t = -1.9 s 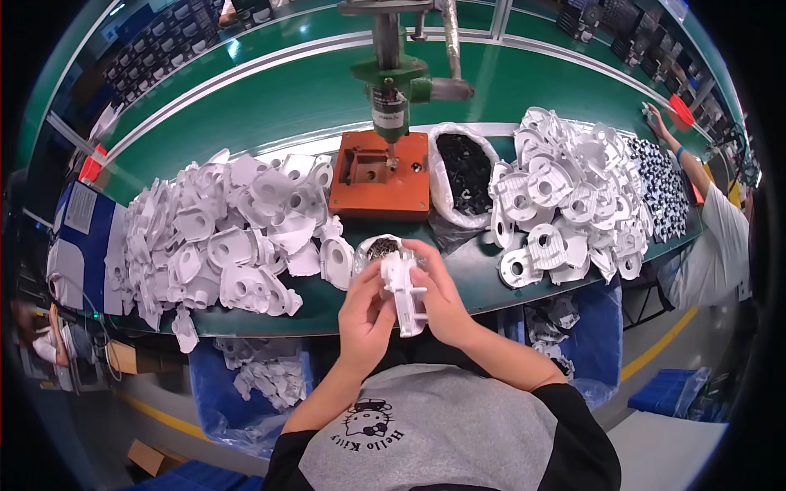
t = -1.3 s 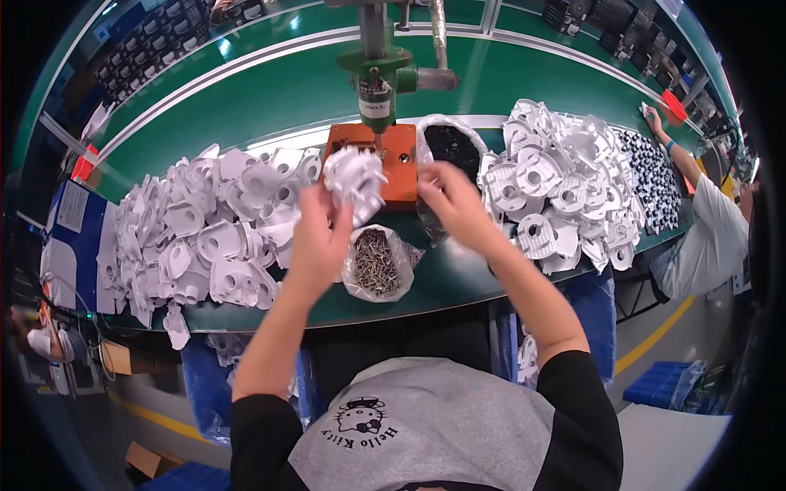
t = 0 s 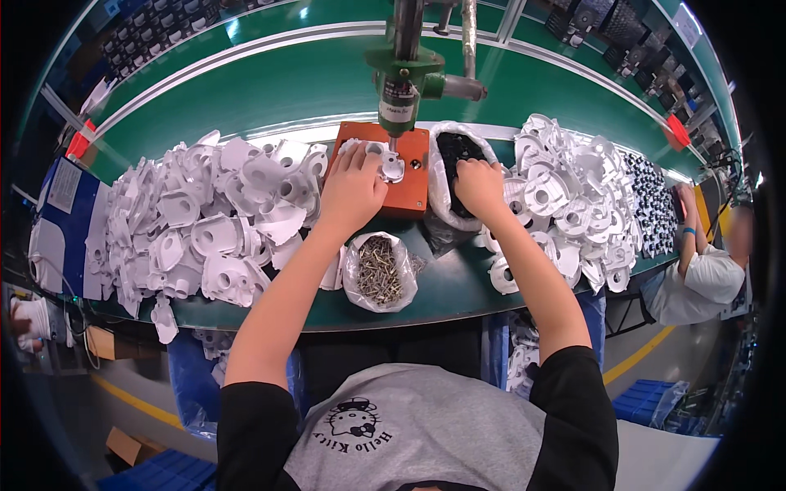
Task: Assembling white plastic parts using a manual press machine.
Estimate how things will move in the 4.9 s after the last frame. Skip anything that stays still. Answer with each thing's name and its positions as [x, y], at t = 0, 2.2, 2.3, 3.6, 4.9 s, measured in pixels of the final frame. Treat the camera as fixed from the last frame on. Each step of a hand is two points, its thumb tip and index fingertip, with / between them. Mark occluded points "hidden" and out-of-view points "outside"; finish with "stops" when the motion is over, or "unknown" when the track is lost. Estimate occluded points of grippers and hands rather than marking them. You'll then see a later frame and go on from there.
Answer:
right hand: [460, 177]/[463, 174] [403, 204]/[398, 194] [394, 247]/[391, 242] [395, 264]/[393, 258] [410, 149]/[408, 151]

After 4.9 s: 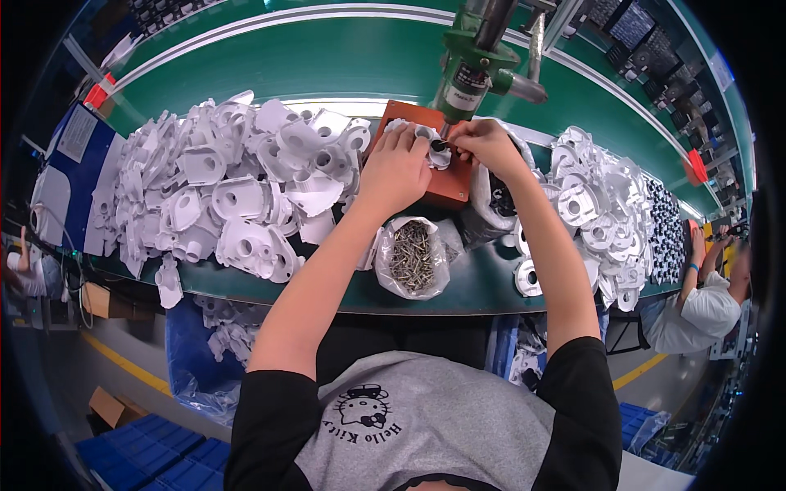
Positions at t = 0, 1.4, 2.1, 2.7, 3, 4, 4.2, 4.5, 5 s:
white plastic housing assembly: [422, 142] [426, 142] [419, 141] [412, 139] [420, 137] [435, 141] [451, 139] [461, 137] [459, 141]
metal press lever with red knob: [537, 43] [537, 43] [537, 43] [552, 30] [600, 61] [562, 38] [539, 35] stops
left hand: [421, 160]/[419, 140] [421, 160]/[418, 141] [423, 162]/[421, 138] [423, 162]/[423, 144] [421, 162]/[422, 142] [416, 160]/[416, 146] [413, 161]/[412, 144] [412, 159]/[408, 135] [408, 149]/[396, 124]
right hand: [453, 138]/[450, 140] [437, 139]/[450, 142] [554, 20]/[538, 23] outside unknown

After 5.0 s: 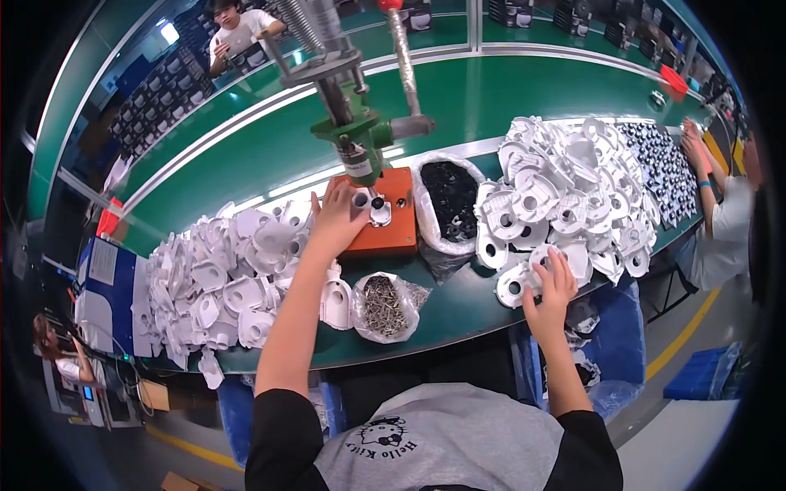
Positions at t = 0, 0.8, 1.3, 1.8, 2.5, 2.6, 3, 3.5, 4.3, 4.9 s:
white plastic housing assembly: [366, 205] [303, 171] [387, 163] stops
white plastic cover with round hole: [335, 303] [335, 303] [335, 303] [328, 304] [369, 316] [391, 313] [410, 309] [420, 311] [428, 307] [383, 275]
white ribbed plastic base: [544, 264] [537, 266] [535, 264] [537, 257] [430, 309] [425, 308] [438, 308] [439, 310] [444, 307] [401, 274]
left hand: [366, 211]/[351, 192] [317, 169]/[293, 157] [336, 304]/[322, 294] [341, 303]/[313, 274] [373, 319]/[355, 298] [406, 329]/[390, 305] [416, 324]/[410, 305] [420, 325]/[418, 309] [434, 332]/[420, 310] [389, 291]/[377, 286]
right hand: [531, 289]/[537, 269] [534, 287]/[543, 260] [528, 282]/[541, 254] [527, 275]/[544, 251] [428, 334]/[446, 276] [415, 338]/[436, 276] [425, 334]/[447, 275] [428, 336]/[442, 279] [430, 336]/[453, 272] [430, 343]/[451, 276]

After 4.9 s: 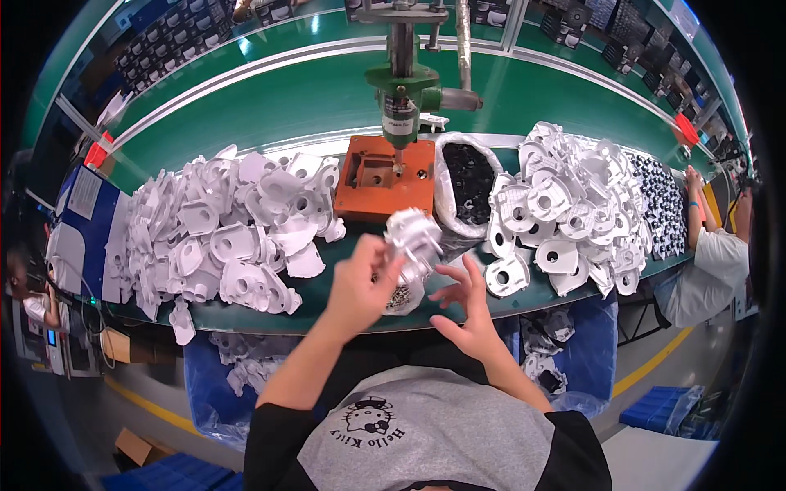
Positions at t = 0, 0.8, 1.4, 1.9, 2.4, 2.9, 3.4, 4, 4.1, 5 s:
white plastic cover with round hole: [411, 239] [381, 170] stops
white ribbed plastic base: [416, 244] [386, 169] stops
left hand: [400, 260]/[387, 253] [381, 188]/[376, 179] [387, 189]/[384, 177] [386, 185]/[382, 173] stops
right hand: [429, 322]/[460, 257] [438, 309]/[434, 297] [471, 209]/[471, 202] [478, 191]/[477, 184] [477, 190]/[476, 186] [473, 171]/[476, 168] [406, 164]/[409, 160] stops

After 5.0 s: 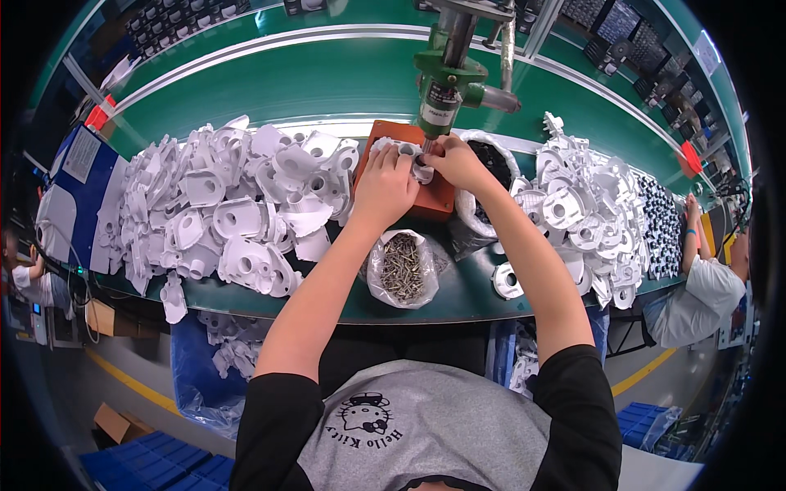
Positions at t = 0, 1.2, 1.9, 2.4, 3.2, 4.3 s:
small metal pin: hidden hidden hidden [436, 171] [425, 156] hidden
right hand: [422, 158]/[431, 156] [411, 254]/[412, 247] [413, 249]/[413, 244] [440, 167]/[441, 171] [426, 154]/[431, 157] outside

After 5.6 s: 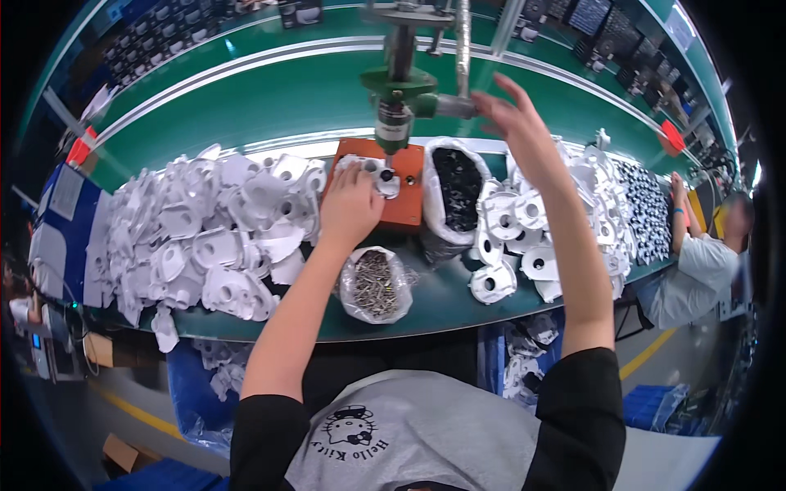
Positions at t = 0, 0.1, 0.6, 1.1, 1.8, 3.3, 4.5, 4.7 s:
white plastic cover with round hole: [371, 174] [371, 176] [375, 175] [293, 123] [334, 133] stops
white ribbed plastic base: [375, 172] [375, 173] [378, 172] [293, 118] [334, 130] stops
white ribbed plastic base: [493, 282] [493, 282] [486, 284] [485, 284] [488, 287] [421, 303] [448, 279] [424, 257]
white plastic cover with round hole: hidden hidden hidden [287, 213] [281, 195] [408, 298] [440, 282] [415, 260]
left hand: [372, 189]/[364, 176] [372, 191]/[365, 178] [380, 178]/[368, 152] [309, 126]/[279, 116] [273, 194]/[269, 191] [401, 273]/[413, 284] [431, 310]/[428, 288] [403, 285]/[403, 262]
right hand: [497, 108]/[493, 78] [512, 199]/[513, 170] [472, 298]/[492, 273] [473, 298]/[492, 273] [474, 296]/[502, 273] [403, 347]/[429, 273] [462, 282]/[417, 270] [435, 297]/[415, 270]

